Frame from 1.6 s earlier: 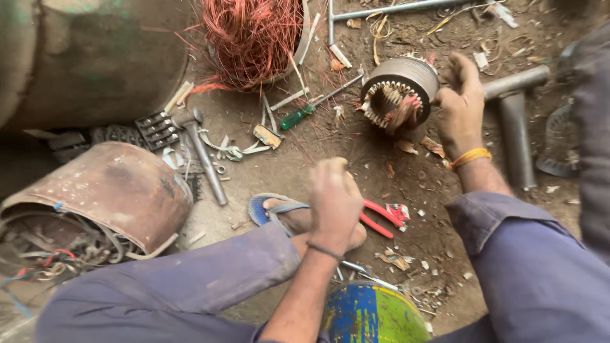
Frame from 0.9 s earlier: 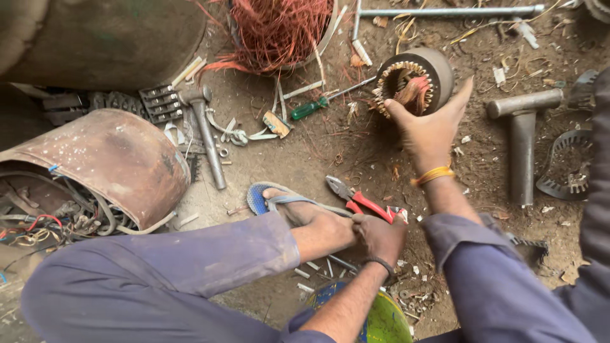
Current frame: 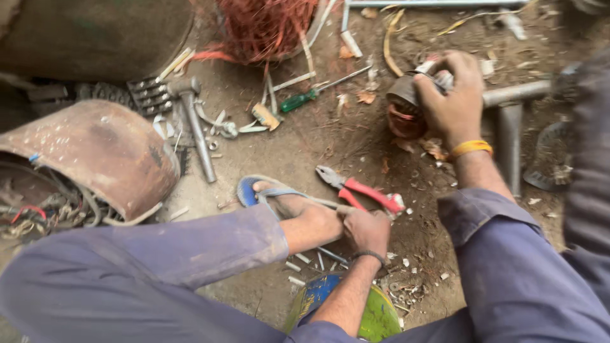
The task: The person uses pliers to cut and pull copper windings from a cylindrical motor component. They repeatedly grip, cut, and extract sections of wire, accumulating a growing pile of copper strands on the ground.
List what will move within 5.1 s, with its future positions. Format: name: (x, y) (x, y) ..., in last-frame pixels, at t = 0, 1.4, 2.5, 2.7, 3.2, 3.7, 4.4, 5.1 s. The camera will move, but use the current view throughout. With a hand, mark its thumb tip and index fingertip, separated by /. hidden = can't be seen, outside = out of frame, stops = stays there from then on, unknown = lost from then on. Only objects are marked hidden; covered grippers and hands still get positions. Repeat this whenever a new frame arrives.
cylindrical motor stator with copper windings: (416, 103) (454, 115) (456, 109) (452, 111) (454, 109) (453, 111) (426, 114) (426, 118)
red-handled pliers: (353, 189) (418, 170) (406, 153) (401, 159) (413, 173) (424, 180) (390, 179) (399, 189)
left hand: (375, 212)/(350, 210) (426, 184)/(408, 193) (411, 163)/(391, 166) (413, 175)/(387, 189) (419, 200)/(404, 210) (424, 214)/(417, 219) (397, 198)/(379, 189) (403, 210)/(383, 208)
right hand: (415, 74)/(434, 74) (481, 80)/(476, 72) (461, 83)/(475, 71) (473, 77)/(475, 72) (449, 95)/(471, 75) (449, 99)/(466, 73) (450, 87)/(447, 85) (422, 102)/(437, 87)

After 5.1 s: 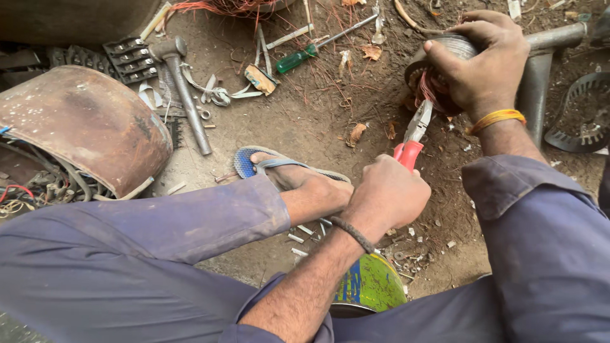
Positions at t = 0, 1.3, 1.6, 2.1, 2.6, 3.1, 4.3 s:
cylindrical motor stator with copper windings: (440, 72) (432, 67) (429, 66) (444, 60) (437, 63) (437, 65) (423, 67)
red-handled pliers: (409, 152) (400, 161) (401, 155) (350, 301) (394, 152) (341, 254) (386, 155)
left hand: (413, 176)/(390, 176) (396, 193)/(385, 191) (414, 170)/(397, 181) (357, 293)/(349, 278) (392, 179)/(376, 173) (348, 280)/(336, 255) (395, 177)/(374, 178)
right hand: (436, 53)/(454, 33) (439, 35)/(446, 31) (405, 60)/(446, 34) (429, 35)/(458, 20) (441, 27)/(458, 22) (433, 34)/(457, 23) (411, 49)/(432, 33)

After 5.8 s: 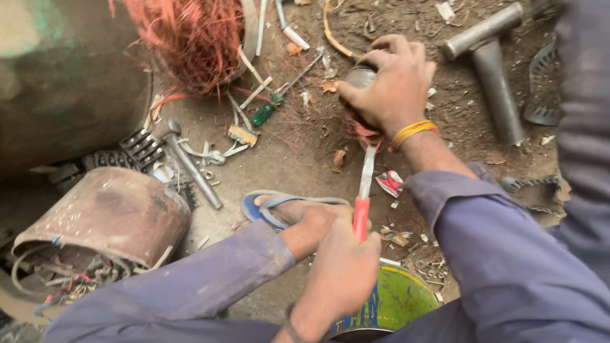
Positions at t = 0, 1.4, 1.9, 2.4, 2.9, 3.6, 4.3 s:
cylindrical motor stator with copper windings: (366, 99) (372, 80) (369, 83) stops
red-handled pliers: (361, 210) (277, 287) (261, 221) (301, 250) (393, 210) (389, 199) (389, 199)
left hand: (372, 234)/(364, 230) (303, 300)/(305, 283) (261, 240)/(261, 258) (288, 255)/(305, 269) (394, 225)/(376, 219) (350, 230)/(356, 224) (377, 131)/(365, 141)
right hand: (341, 90)/(362, 69) (353, 65)/(379, 47) (351, 68)/(376, 48) (346, 65)/(375, 46) (354, 55)/(372, 47) (363, 51)/(371, 48) (363, 51)/(370, 50)

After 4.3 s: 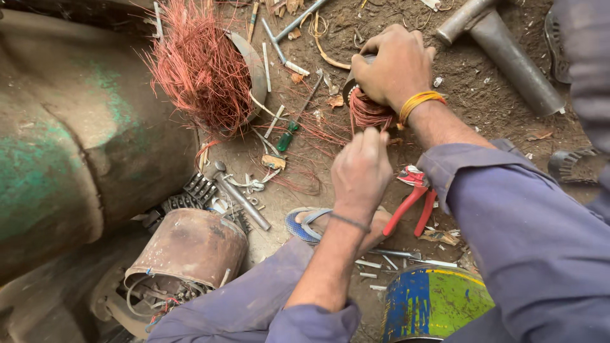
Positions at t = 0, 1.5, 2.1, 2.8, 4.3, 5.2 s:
red-handled pliers: (419, 197) (419, 197) (419, 197) (419, 197) (419, 197) (375, 245)
looped bundle of copper strands: hidden hidden hidden hidden (294, 160) (305, 150)
left hand: (385, 133)/(376, 146) (355, 130)/(349, 139) (350, 139)/(358, 132) (355, 115)/(360, 120) (279, 189)/(285, 191) (389, 300)/(405, 273)

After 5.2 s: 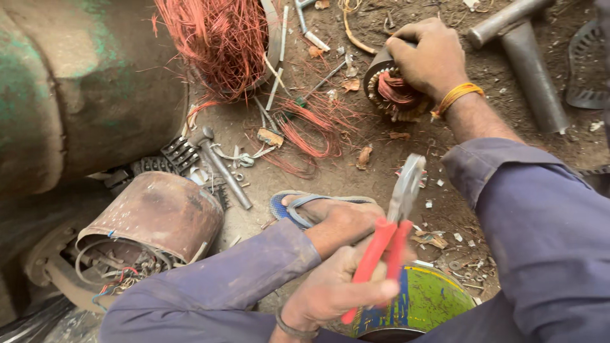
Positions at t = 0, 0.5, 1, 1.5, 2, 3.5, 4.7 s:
red-handled pliers: (393, 229) (378, 158) (381, 163) (388, 179) (401, 169) (388, 171) (409, 165)
left hand: (395, 286)/(409, 263) (396, 189)/(374, 206) (405, 182)/(386, 204) (407, 205)/(398, 218) (425, 195)/(405, 222) (410, 177)/(405, 193) (436, 182)/(417, 199)
right hand: (393, 43)/(398, 37) (384, 54)/(391, 48) (365, 78)/(388, 60) (378, 64)/(393, 46) (383, 62)/(398, 47) (366, 82)/(383, 56) (376, 68)/(397, 38)

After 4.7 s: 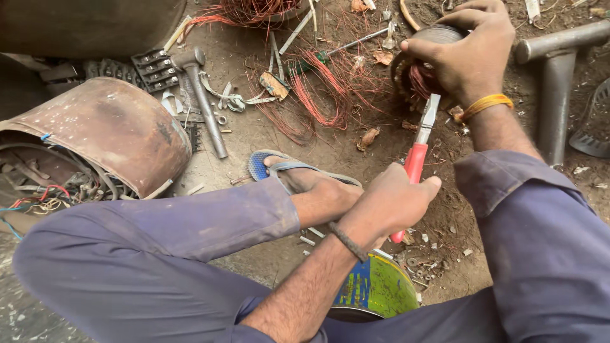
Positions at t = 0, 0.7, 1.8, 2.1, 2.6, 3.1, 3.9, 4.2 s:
cylindrical motor stator with copper windings: (426, 62) (422, 66) (407, 67) (386, 77) (449, 44) (443, 53) (450, 45) (447, 46)
red-handled pliers: (417, 159) (404, 160) (387, 160) (369, 170) (414, 148) (404, 147) (404, 152) (417, 139)
left hand: (438, 182)/(408, 194) (413, 188)/(393, 191) (395, 191)/(381, 189) (391, 205)/(381, 190) (420, 180)/(409, 166) (420, 171)/(404, 174) (418, 182)/(406, 180) (427, 168)/(407, 161)
right hand: (413, 49)/(444, 25) (402, 53)/(436, 28) (384, 64)/(415, 38) (362, 74)/(390, 51) (431, 31)/(468, 4) (421, 47)/(449, 20) (436, 25)/(493, 5) (434, 27)/(486, 10)

